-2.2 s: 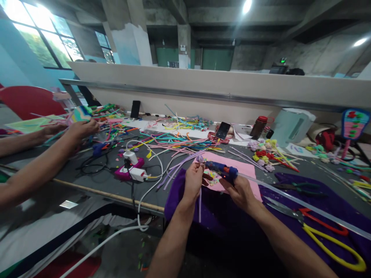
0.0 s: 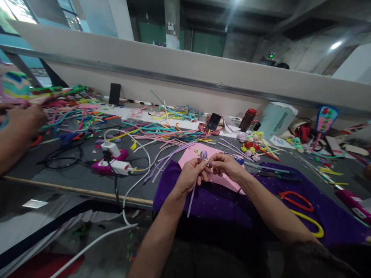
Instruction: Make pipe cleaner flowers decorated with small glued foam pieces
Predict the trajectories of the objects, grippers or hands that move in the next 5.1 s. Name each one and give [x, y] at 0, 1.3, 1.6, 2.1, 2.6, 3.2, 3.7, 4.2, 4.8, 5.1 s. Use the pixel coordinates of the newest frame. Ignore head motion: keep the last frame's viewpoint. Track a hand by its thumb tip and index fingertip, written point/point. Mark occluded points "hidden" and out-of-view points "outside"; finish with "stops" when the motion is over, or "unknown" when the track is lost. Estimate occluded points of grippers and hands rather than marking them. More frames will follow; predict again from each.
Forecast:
purple pipe cleaner flower: [203, 157] [208, 162] [212, 166] [212, 168] [212, 169] [212, 168] [206, 156] [216, 148] [217, 147] [214, 148]
left hand: [208, 161]/[208, 167] [210, 166]/[208, 173] [210, 171]/[209, 180] [211, 172]/[210, 180] [211, 174]/[209, 182] [211, 174]/[209, 181] [207, 162]/[209, 164] [220, 155]/[221, 154] [218, 155]/[217, 154] [216, 155]/[216, 154]
right hand: [211, 165]/[211, 166] [218, 163]/[216, 164] [221, 164]/[219, 164] [218, 168]/[216, 168] [217, 168]/[215, 169] [217, 167]/[215, 168] [222, 159]/[218, 158] [216, 161]/[213, 162] [219, 158]/[218, 164] [215, 161]/[215, 166]

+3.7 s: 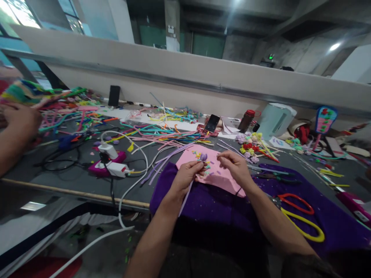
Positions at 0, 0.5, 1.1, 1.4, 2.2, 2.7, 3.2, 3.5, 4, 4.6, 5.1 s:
purple pipe cleaner flower: [203, 158] [213, 149] [214, 149] [211, 150] [210, 150] [211, 150] [209, 150] [210, 151] [215, 153] stops
left hand: [204, 164]/[207, 166] [217, 156]/[219, 156] [215, 157]/[215, 155] [214, 157]/[214, 156] [212, 155]/[211, 157] [215, 158]/[214, 157] [213, 156]/[213, 156] [214, 157]/[213, 158] [216, 159]/[215, 162] [217, 161]/[216, 163] [218, 161]/[215, 165]
right hand: [219, 161]/[216, 159] [213, 163]/[211, 164] [216, 160]/[215, 166] [213, 163]/[212, 168] [211, 164]/[211, 169] [213, 163]/[213, 167] [214, 163]/[214, 169] [223, 155]/[221, 158] [223, 155]/[220, 158] [222, 156]/[221, 161] [220, 157]/[219, 162]

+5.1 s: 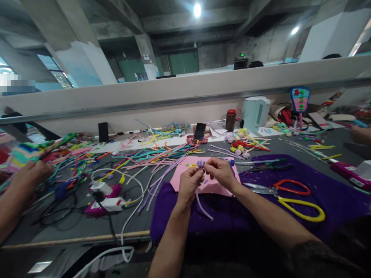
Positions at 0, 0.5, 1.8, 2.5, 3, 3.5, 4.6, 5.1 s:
purple pipe cleaner flower: [201, 164] [198, 163] [193, 163] [194, 161] [193, 163] [196, 162] [195, 161] [197, 158]
left hand: [204, 170]/[203, 174] [200, 168]/[202, 170] [197, 167]/[199, 167] [198, 167]/[202, 166] [198, 167]/[200, 168] [198, 167]/[200, 169] [200, 169]/[200, 168] [193, 166]/[194, 174]
right hand: [205, 166]/[206, 171] [210, 162]/[209, 167] [197, 175]/[200, 182] [200, 172]/[200, 179] [199, 174]/[199, 181] [205, 167]/[199, 166] [200, 170]/[201, 176] [203, 167]/[201, 173]

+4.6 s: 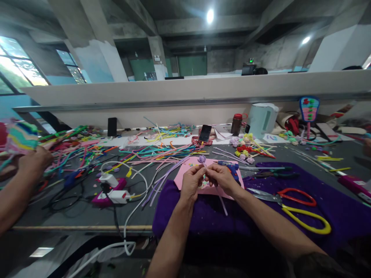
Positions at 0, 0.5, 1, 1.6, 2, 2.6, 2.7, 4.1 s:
left hand: [206, 169]/[205, 169] [199, 165]/[200, 174] unknown

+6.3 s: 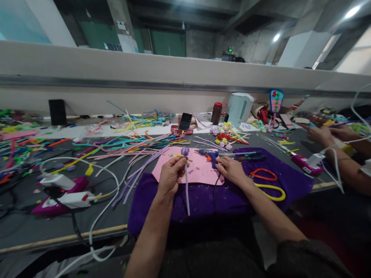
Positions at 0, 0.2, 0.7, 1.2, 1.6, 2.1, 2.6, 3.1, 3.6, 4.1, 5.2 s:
purple pipe cleaner flower: [185, 153] [185, 153] [183, 153] [183, 155] [187, 156] [188, 155] [180, 153] [191, 156] [196, 162] [196, 161] [182, 153]
left hand: [186, 159]/[187, 159] [186, 160]/[187, 160] [185, 160]/[186, 160] [184, 161]/[184, 161] [187, 162]/[188, 162] [189, 162]/[189, 162] [181, 159]/[184, 160] [188, 161]/[191, 165] [194, 166]/[196, 173] [194, 165]/[197, 171] [184, 158]/[188, 159]
right hand: [218, 165]/[215, 160] [217, 168]/[216, 164] [215, 167]/[214, 165] [193, 153]/[194, 153] [192, 160]/[188, 157] [193, 156]/[189, 160] [193, 156]/[188, 157] [194, 157]/[187, 148] [200, 172]/[188, 155] [199, 166]/[191, 152] [193, 156]/[199, 165]

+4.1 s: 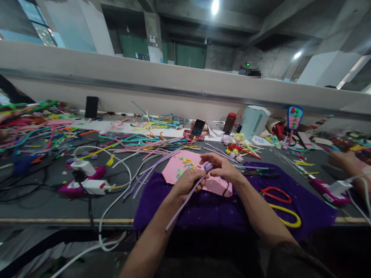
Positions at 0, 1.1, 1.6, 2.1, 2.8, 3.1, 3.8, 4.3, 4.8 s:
purple pipe cleaner flower: [208, 168] [194, 157] [197, 155] [194, 158] stops
left hand: [205, 171]/[207, 177] [196, 163]/[199, 164] [198, 164]/[200, 162] [197, 165]/[198, 163] stops
right hand: [210, 173]/[204, 157] [205, 162]/[209, 172] [198, 167]/[199, 171] [199, 168]/[201, 174] [198, 168]/[200, 175] [198, 168]/[200, 175] [197, 169]/[199, 176] stops

